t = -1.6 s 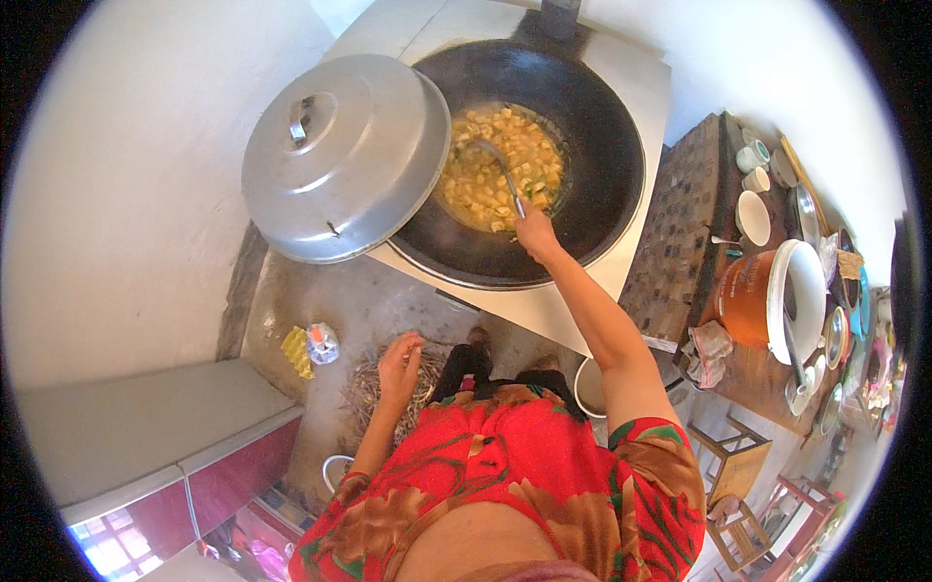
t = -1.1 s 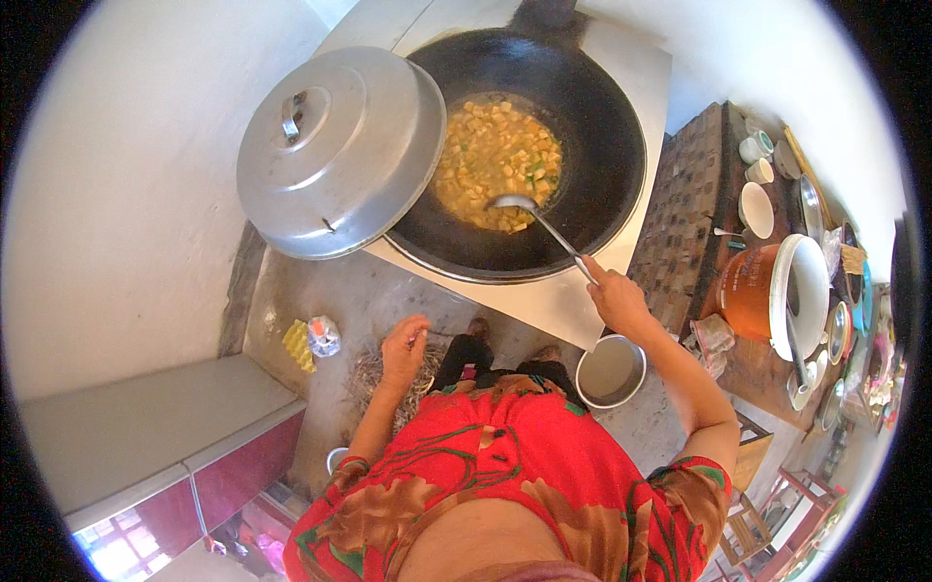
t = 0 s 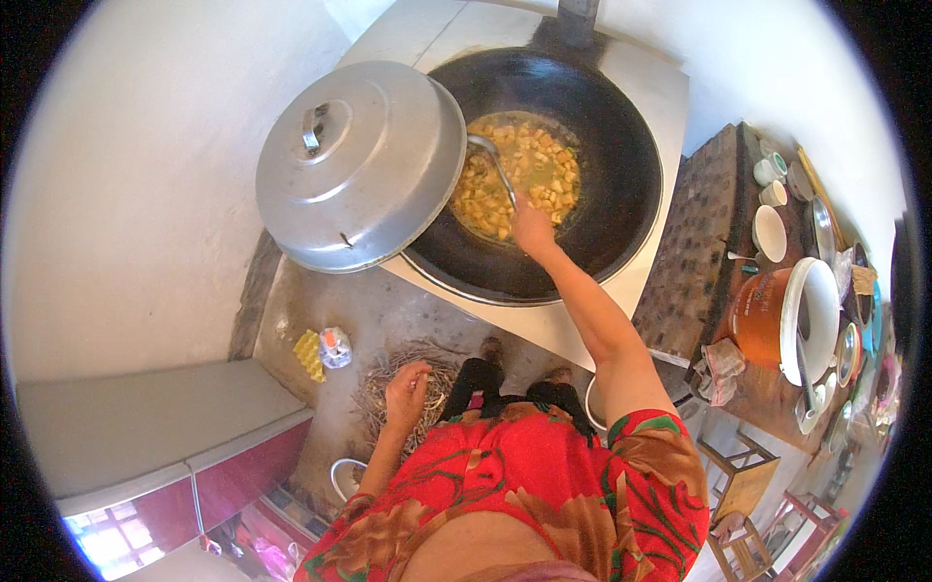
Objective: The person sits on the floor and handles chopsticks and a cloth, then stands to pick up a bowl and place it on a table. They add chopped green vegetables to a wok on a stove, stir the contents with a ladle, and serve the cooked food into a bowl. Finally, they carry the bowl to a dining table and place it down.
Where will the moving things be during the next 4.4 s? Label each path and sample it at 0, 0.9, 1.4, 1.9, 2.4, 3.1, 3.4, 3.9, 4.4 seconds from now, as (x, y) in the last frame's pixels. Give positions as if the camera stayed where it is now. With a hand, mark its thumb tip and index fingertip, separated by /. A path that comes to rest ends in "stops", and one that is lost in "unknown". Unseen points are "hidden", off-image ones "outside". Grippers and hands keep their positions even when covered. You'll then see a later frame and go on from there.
metal ladle: (501, 170) (545, 240) (503, 175) (513, 234) (568, 222) (527, 233) (570, 236) (542, 187) (565, 184)
left hand: (425, 375)/(428, 369) (437, 370)/(441, 363) (431, 374)/(434, 367) (448, 363)/(452, 356) (447, 368)/(450, 360) (448, 365)/(451, 359) (447, 365)/(450, 357) (434, 363)/(437, 357) (427, 355)/(430, 349)
right hand: (520, 214)/(521, 199) (598, 292)/(585, 264) (528, 226)/(522, 202) (555, 287)/(548, 262) (621, 267)/(604, 242) (569, 286)/(558, 260) (619, 285)/(605, 255) (569, 243)/(568, 217) (597, 247)/(600, 219)

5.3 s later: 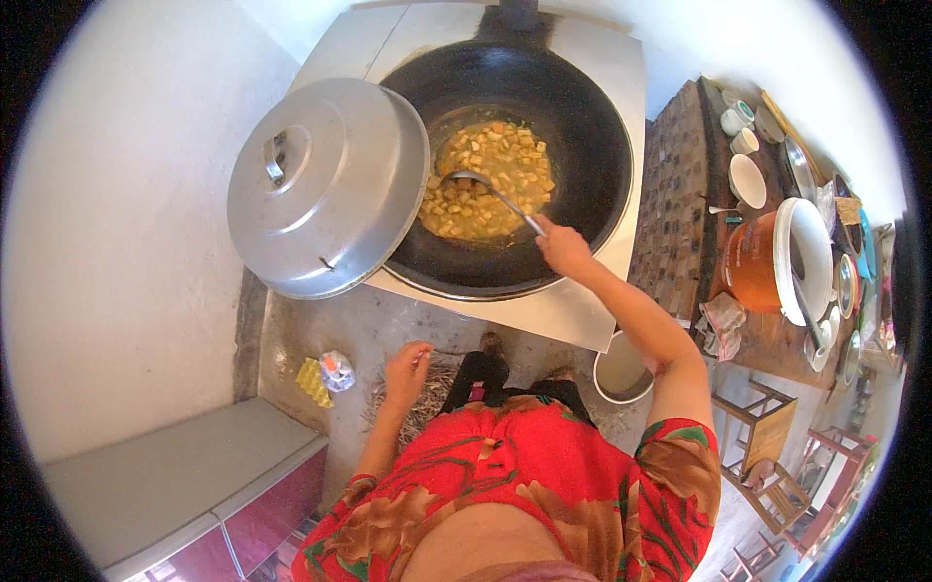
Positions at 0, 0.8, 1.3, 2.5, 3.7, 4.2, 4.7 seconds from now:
metal ladle: (501, 196) (509, 205) (556, 242) (529, 230) stops
left hand: (427, 355)/(430, 348) (453, 367)/(456, 360) (458, 369)/(461, 363) (570, 374)/(577, 363) (626, 399)/(630, 395) (653, 422)/(658, 417) (704, 435)/(709, 432)
right hand: (541, 238)/(538, 215) (543, 249)/(540, 229) (609, 298)/(593, 269) (606, 412)/(608, 403) (607, 483)/(601, 496) (623, 499)/(621, 514) (623, 515)/(618, 520)

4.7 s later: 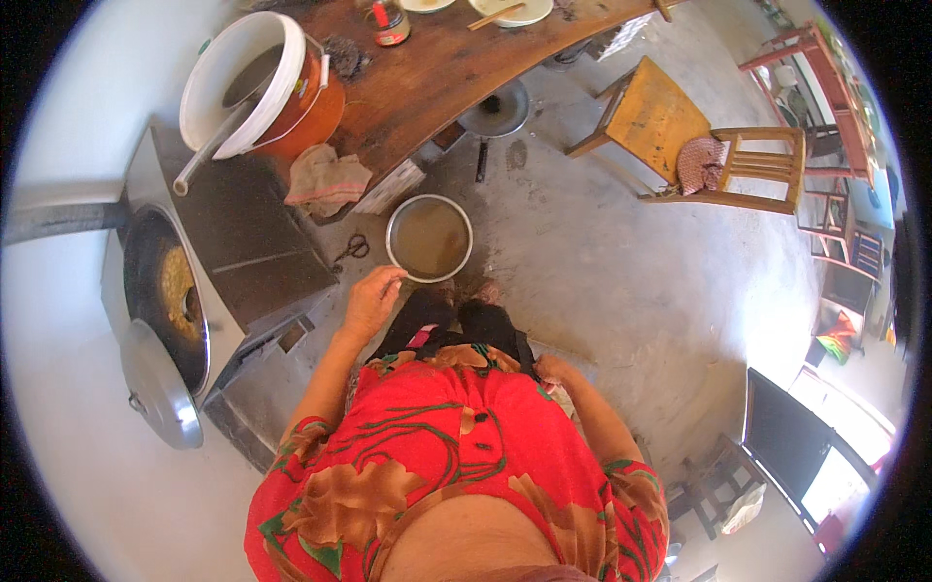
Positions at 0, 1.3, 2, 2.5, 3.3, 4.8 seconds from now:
left hand: (398, 283)/(403, 273) (602, 123)/(601, 112) (580, 57)/(579, 37) (583, 61)/(581, 41) (585, 63)/(580, 38) (576, 62)/(585, 62)
right hand: (532, 376)/(536, 383) (677, 144)/(675, 128) outside outside outside (585, 65)/(587, 61)

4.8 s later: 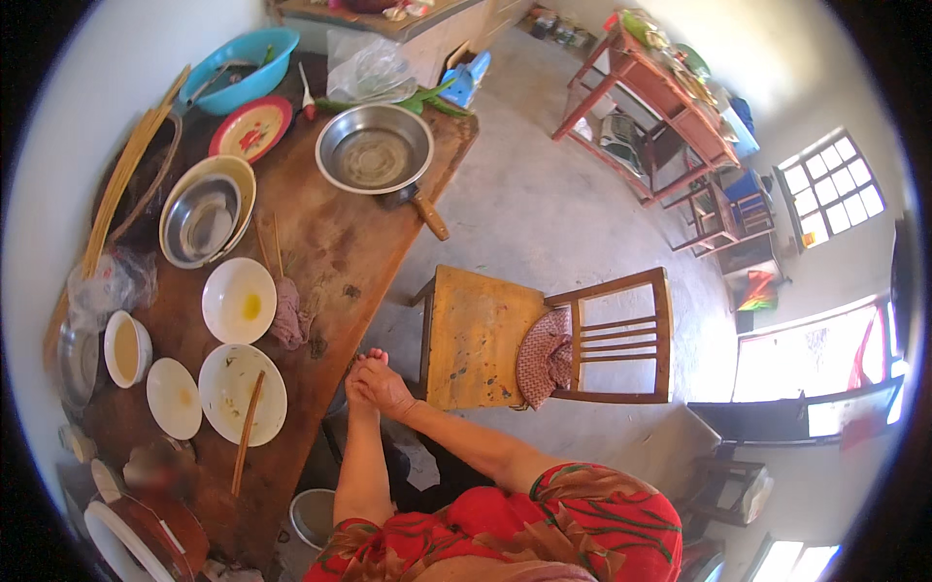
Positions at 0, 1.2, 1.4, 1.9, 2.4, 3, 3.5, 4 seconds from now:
left hand: (355, 357)/(364, 356) (615, 375)/(623, 401) (664, 348)/(668, 373) (696, 304)/(699, 322) (722, 275)/(726, 284) (728, 245)/(729, 248) (730, 216)/(731, 216) (714, 199)/(715, 197)
right hand: (361, 385)/(361, 379) (619, 457)/(609, 451) (609, 470)/(597, 468) (667, 454)/(653, 459) (691, 394)/(675, 404) (701, 373)/(693, 380) (735, 294)/(729, 299) (742, 185)/(734, 185)

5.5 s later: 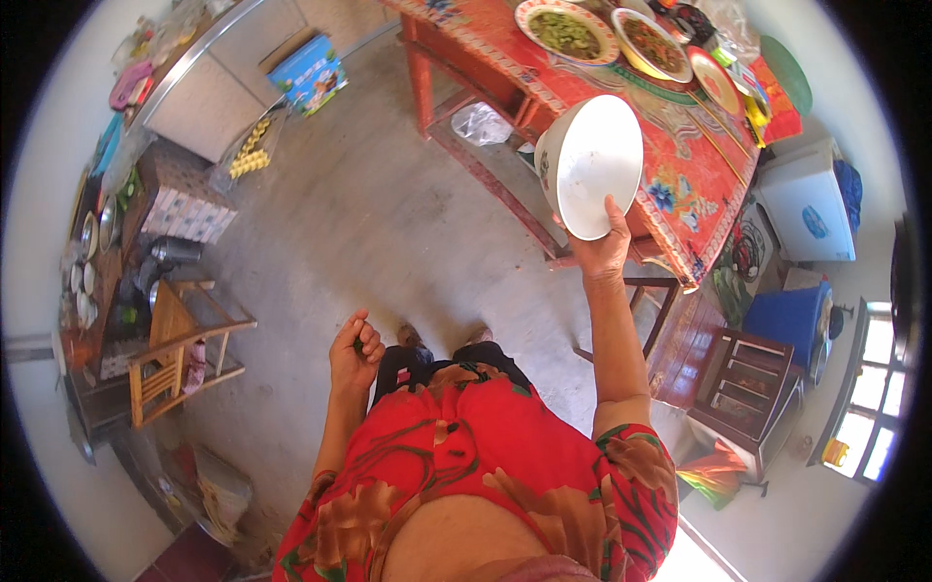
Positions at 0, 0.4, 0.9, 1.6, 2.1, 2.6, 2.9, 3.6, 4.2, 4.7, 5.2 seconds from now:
large white bowl: (590, 166) (441, 196) (343, 240) (261, 400) (215, 474) (178, 489) (161, 487) (130, 452) (102, 425) (99, 421) (97, 414)
chopped green vegetables: (358, 345) (364, 349) (364, 352) (364, 442) hidden hidden hidden hidden (191, 489) (158, 482) (148, 476)
left hand: (356, 320)/(363, 313) (329, 338)/(334, 330) (303, 362)/(307, 354) (310, 469)/(310, 463) (266, 513)/(267, 505) (257, 551)/(260, 546) (265, 549)/(265, 545) (186, 524)/(188, 522) (166, 498)/(166, 496) (136, 481)/(136, 479) (127, 474)/(127, 472)
right hand: (613, 198)/(600, 176) (494, 219)/(470, 181) (390, 234)/(375, 216) (271, 358)/(266, 355) (210, 447)/(215, 441) (174, 463)/(182, 463) (156, 464)/(162, 463) (128, 435)/(133, 431) (99, 413)/(102, 406) (99, 410)/(105, 406) (98, 404)/(104, 401)

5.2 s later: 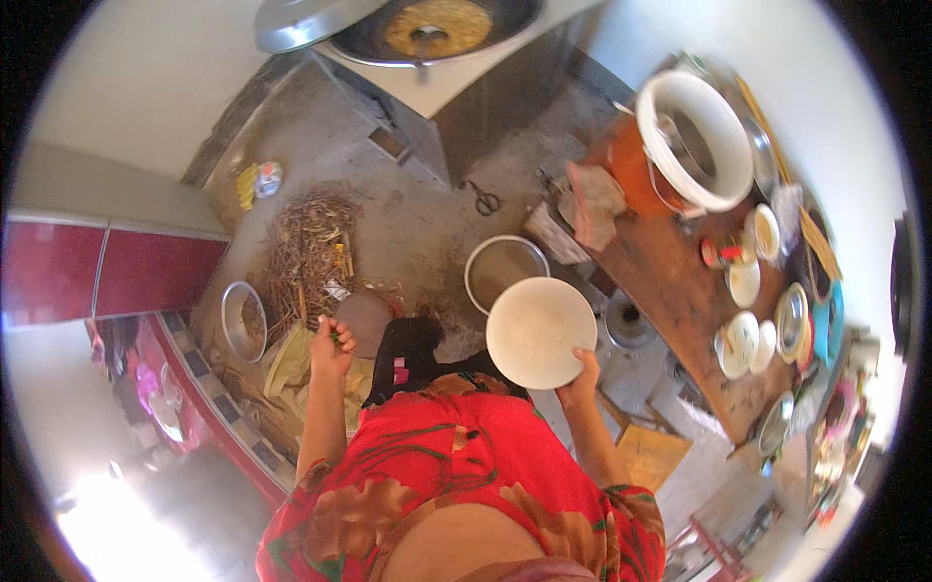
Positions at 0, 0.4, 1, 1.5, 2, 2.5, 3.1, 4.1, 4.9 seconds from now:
metal ladle: (421, 52) (421, 52) (421, 52) (421, 52) (421, 52) (446, 33) (430, 32) (438, 31) (442, 8)
large white bowl: (542, 332) (519, 282) (470, 169) (425, 52) (362, 56) (335, 81) (323, 87) (312, 93) (305, 108)
chopped green vegetables: (335, 336) (342, 247) (421, 4) (427, 16) (427, 16) hidden hidden hidden hidden
left hand: (319, 315)/(331, 325) (316, 210)/(325, 217) outside (374, 18)/(406, 32) (324, 61)/(351, 64) (300, 89)/(324, 90) (289, 98)/(312, 96) (280, 104)/(302, 103) (272, 120)/(293, 120)
right hand: (577, 350)/(565, 330) (553, 298)/(549, 276) (494, 177)/(498, 168) (464, 53)/(464, 62) (420, 41)/(433, 45) (463, 57)/(468, 40) (448, 49)/(450, 39) (450, 50)/(457, 44) (447, 25)/(452, 17)

